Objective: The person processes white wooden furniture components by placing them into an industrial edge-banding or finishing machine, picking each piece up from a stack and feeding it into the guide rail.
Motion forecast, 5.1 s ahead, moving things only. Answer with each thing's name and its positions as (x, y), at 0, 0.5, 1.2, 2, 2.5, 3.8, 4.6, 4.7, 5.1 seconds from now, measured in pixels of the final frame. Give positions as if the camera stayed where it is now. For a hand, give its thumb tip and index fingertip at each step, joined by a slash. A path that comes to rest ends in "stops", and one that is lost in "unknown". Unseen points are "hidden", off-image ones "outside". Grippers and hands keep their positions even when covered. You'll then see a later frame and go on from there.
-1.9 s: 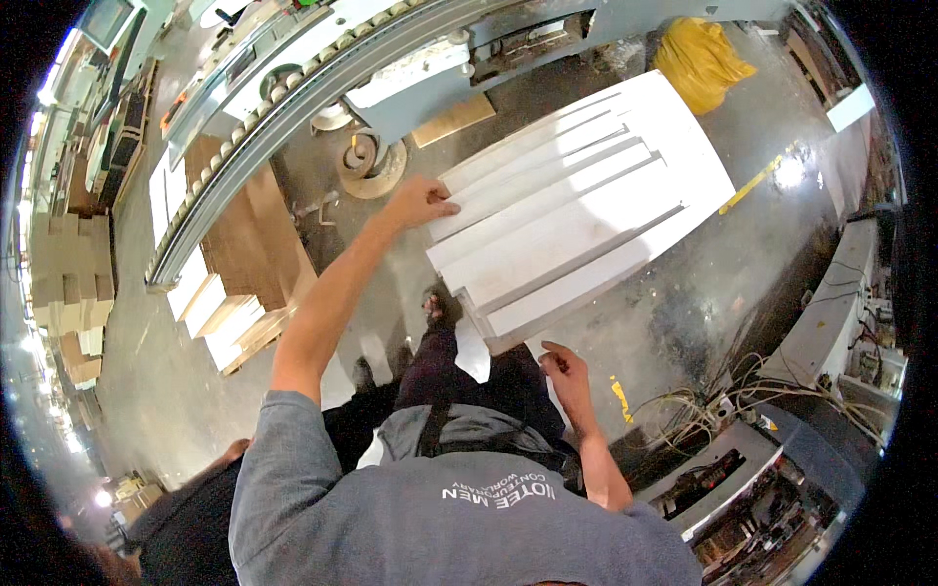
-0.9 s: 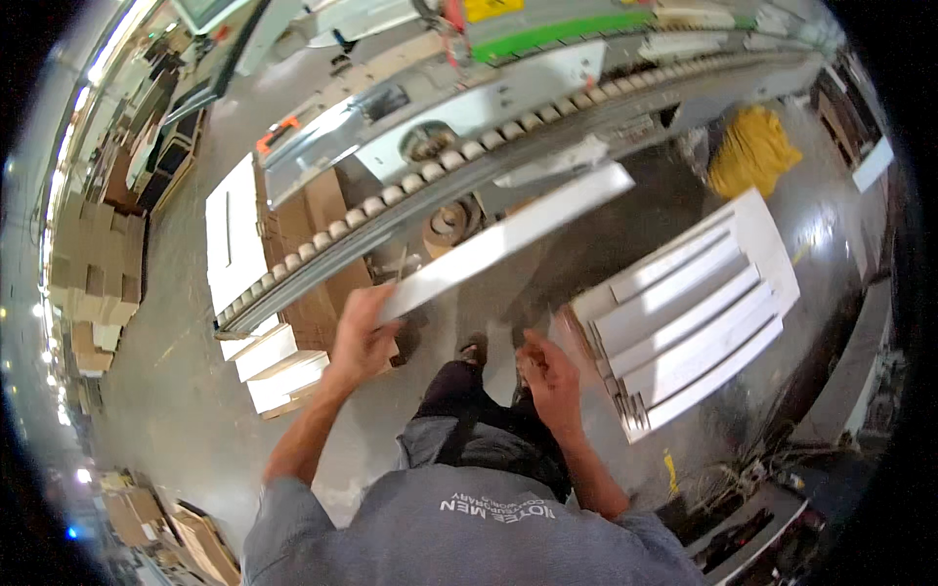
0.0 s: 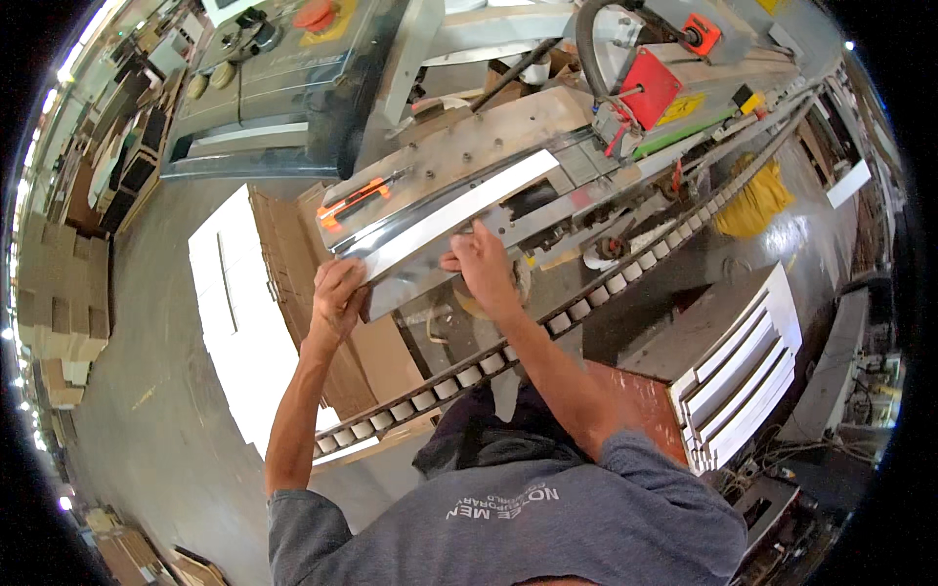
white wooden strip: (454, 214) (456, 197) (536, 164) hidden hidden hidden hidden hidden hidden
white wooden strip: hidden hidden hidden (729, 341) (711, 344) (442, 204) (492, 179) (501, 174) (523, 154)
left hand: (362, 285)/(365, 266) (368, 257)/(366, 247) (445, 214)/(449, 213) (533, 186)/(533, 177) (643, 306)/(636, 271) (349, 279)/(338, 262) (383, 243)/(381, 237) (400, 235)/(398, 228) (453, 189)/(455, 189)
right hand: (458, 235)/(461, 227) (456, 214)/(462, 209) (545, 170)/(542, 176) (672, 363)/(699, 358) (694, 351)/(694, 354) (459, 215)/(458, 209) (504, 184)/(505, 178) (523, 173)/(522, 172) (544, 195)/(545, 191)

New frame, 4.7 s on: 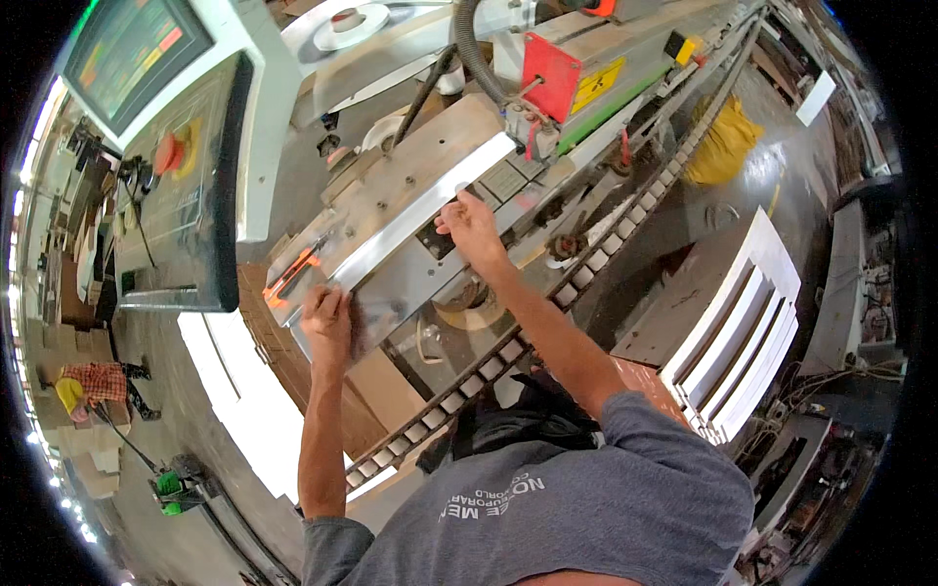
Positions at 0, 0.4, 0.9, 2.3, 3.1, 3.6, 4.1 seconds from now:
white wooden strip: (425, 209) (443, 183) (483, 155) hidden hidden hidden hidden
white wooden strip: hidden hidden (755, 348) (614, 267) (374, 255) (371, 259) (405, 233)
left hand: (344, 295)/(339, 290) (384, 236)/(385, 235) (462, 185)/(461, 177) (517, 362)/(522, 322) (313, 338)/(302, 327) (301, 339)/(294, 328) (318, 317)/(312, 308)
right hand: (445, 204)/(449, 199) (470, 222)/(471, 218) (731, 365)/(752, 363) (558, 327)/(563, 306) (385, 261)/(397, 241) (383, 261)/(388, 257) (410, 235)/(418, 238)

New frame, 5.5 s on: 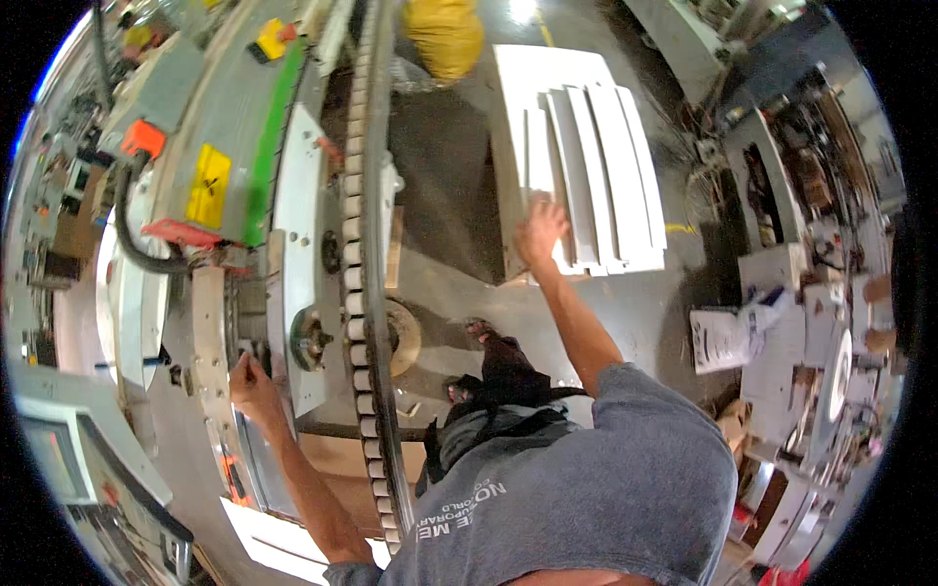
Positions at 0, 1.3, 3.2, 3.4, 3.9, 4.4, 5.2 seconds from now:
white wooden strip: (539, 168) (253, 410) (249, 327) (232, 313) hidden hidden hidden
white wooden strip: hidden hidden hidden hidden (566, 162) (544, 165) (545, 176)
left hand: (251, 361)/(244, 354) (293, 490)/(278, 489) (261, 391)/(258, 393) (240, 359)/(238, 361) (274, 360)/(265, 351) (284, 371)/(278, 365) (348, 376)/(342, 364)
right hand: (521, 221)/(541, 194) (265, 424)/(264, 403) (283, 312)/(272, 290) (390, 271)/(388, 245) (540, 212)/(561, 186) (554, 210)/(560, 180) (531, 241)/(535, 215)

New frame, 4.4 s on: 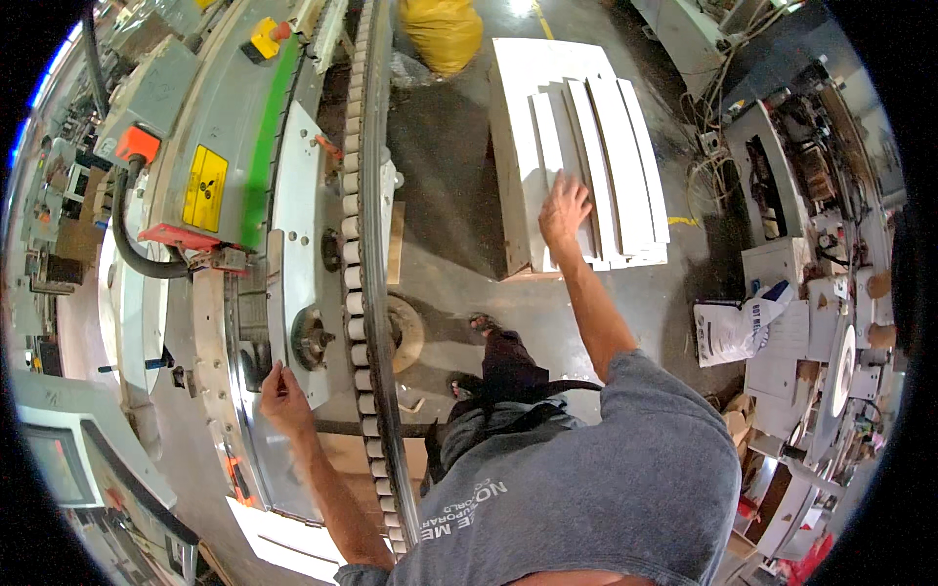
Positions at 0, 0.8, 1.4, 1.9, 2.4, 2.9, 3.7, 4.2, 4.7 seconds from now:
white wooden strip: (548, 158) (548, 169) (427, 266) (280, 424) (256, 414) (250, 390) (235, 325) hidden hidden
white wooden strip: hidden hidden hidden hidden hidden hidden hidden (573, 162) (535, 172)
left hand: (286, 370)/(280, 364) (350, 375)/(344, 363) (432, 376)/(390, 341) (323, 503)/(290, 495) (290, 494)/(276, 495) (278, 480)/(270, 481) (244, 377)/(244, 379) (255, 336)/(250, 329) (328, 366)/(316, 352)
right hand: (558, 204)/(564, 173) (535, 235)/(539, 209) (430, 306)/(425, 278) (295, 434)/(292, 423) (268, 430)/(267, 404) (258, 398)/(270, 394) (343, 285)/(330, 267) (549, 215)/(571, 192) (524, 214)/(541, 196)

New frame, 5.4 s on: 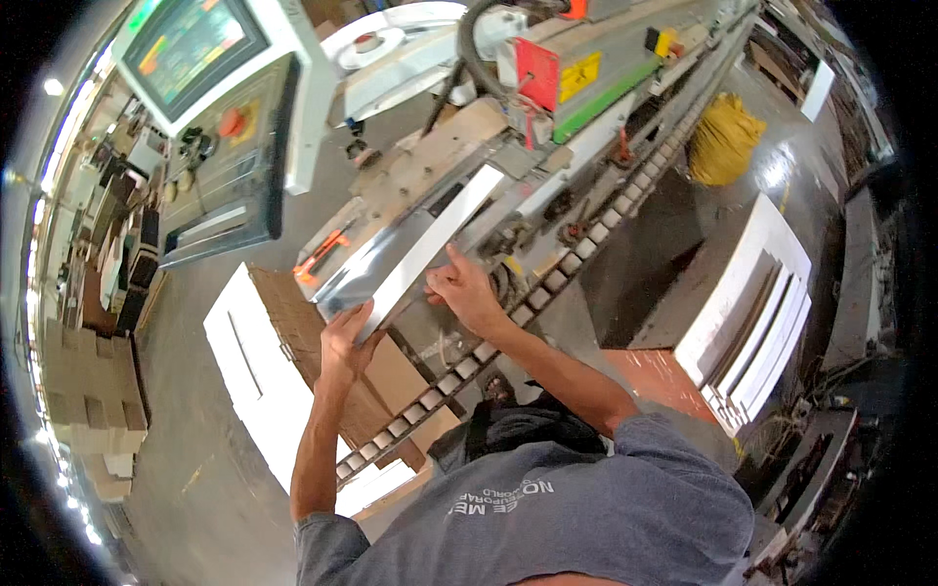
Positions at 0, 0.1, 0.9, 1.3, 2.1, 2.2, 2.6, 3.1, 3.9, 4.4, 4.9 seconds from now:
white wooden strip: (432, 249) (416, 247) (395, 239) (405, 230) (453, 182) (441, 178) (458, 162) hidden hidden hidden hidden
white wooden strip: hidden hidden hidden hidden hidden (769, 304) (773, 307) (778, 309) (477, 239) (399, 238) (388, 236)
left hand: (381, 331)/(371, 300) (369, 325)/(359, 295) (328, 326)/(318, 310) (329, 313)/(323, 300) (390, 243)/(386, 238) (388, 240)/(383, 234) (425, 198)/(419, 191) (445, 192)/(440, 182) (427, 353)/(407, 309) (357, 315)/(350, 297) (335, 316)/(325, 303)
right hand: (433, 276)/(449, 249) (417, 271)/(435, 245) (396, 249)/(413, 237) (403, 246)/(418, 245) (501, 189)/(499, 169) (567, 202)/(574, 180) (737, 320)/(763, 317) (739, 349)/(758, 327) (454, 301)/(462, 274) (413, 250)/(432, 228) (405, 243)/(419, 229)

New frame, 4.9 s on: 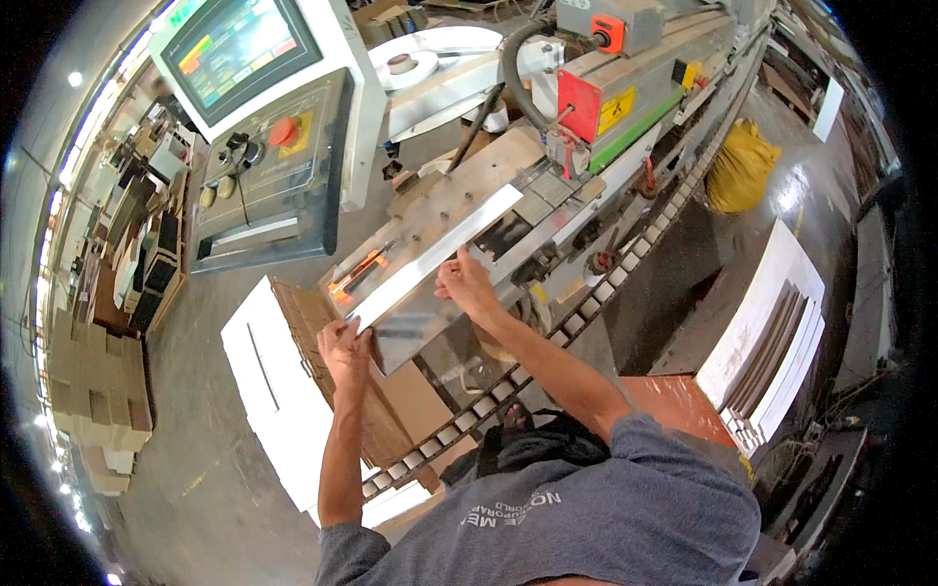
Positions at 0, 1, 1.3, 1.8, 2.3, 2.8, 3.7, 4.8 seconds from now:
white wooden strip: (435, 256) (457, 233) (491, 208) (515, 190) hidden hidden hidden hidden
white wooden strip: hidden hidden hidden (796, 334) (791, 357) (793, 354) (492, 261) (439, 253)
left hand: (367, 334)/(358, 320) (370, 325)/(365, 309) (401, 298)/(395, 284) (443, 240)/(438, 232) (501, 217)/(498, 206) (488, 225)/(486, 214) (432, 325)/(431, 296) (361, 336)/(354, 322)
right hand: (442, 264)/(454, 252) (454, 252)/(467, 238) (487, 226)/(499, 211) (593, 251)/(597, 235) (749, 392)/(772, 381) (748, 399)/(770, 381) (468, 340)/(474, 310) (440, 270)/(445, 270)

